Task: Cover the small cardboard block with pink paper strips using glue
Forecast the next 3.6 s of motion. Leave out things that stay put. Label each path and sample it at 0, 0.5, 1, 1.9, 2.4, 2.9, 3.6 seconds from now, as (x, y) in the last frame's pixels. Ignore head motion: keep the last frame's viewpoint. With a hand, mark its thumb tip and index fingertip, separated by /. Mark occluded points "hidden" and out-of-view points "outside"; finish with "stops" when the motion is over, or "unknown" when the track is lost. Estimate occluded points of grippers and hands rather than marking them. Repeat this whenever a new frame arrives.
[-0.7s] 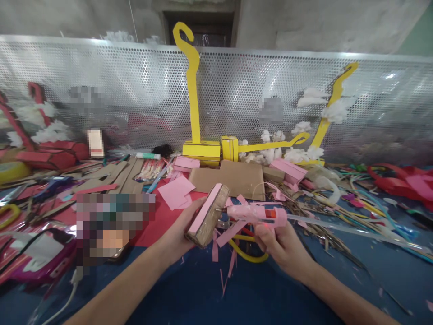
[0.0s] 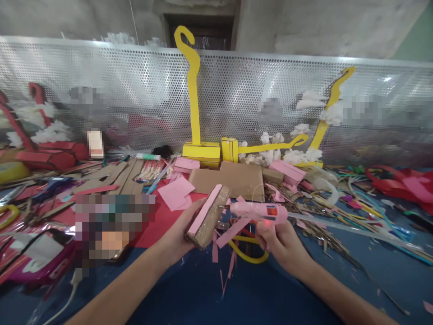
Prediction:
small cardboard block with pink strip: (208, 216) (207, 214) (204, 213) (205, 214) (206, 214) (205, 213) (197, 202)
pink hot glue gun: (261, 212) (280, 200) (364, 211) (351, 217) stops
pink paper strip: (232, 232) (232, 232) (232, 232) (232, 232) (232, 232) (232, 232) (228, 217)
left hand: (208, 200)/(218, 207) (205, 199)/(218, 207) (204, 202)/(218, 208) (205, 204)/(219, 209) (206, 203)/(218, 209) (205, 202)/(217, 208) (195, 196)/(206, 194)
right hand: (258, 222)/(266, 250) (274, 208)/(280, 237) (362, 212)/(364, 238) (346, 223)/(357, 239) (343, 224)/(356, 238) (377, 253)/(388, 252) (247, 222)/(244, 220)

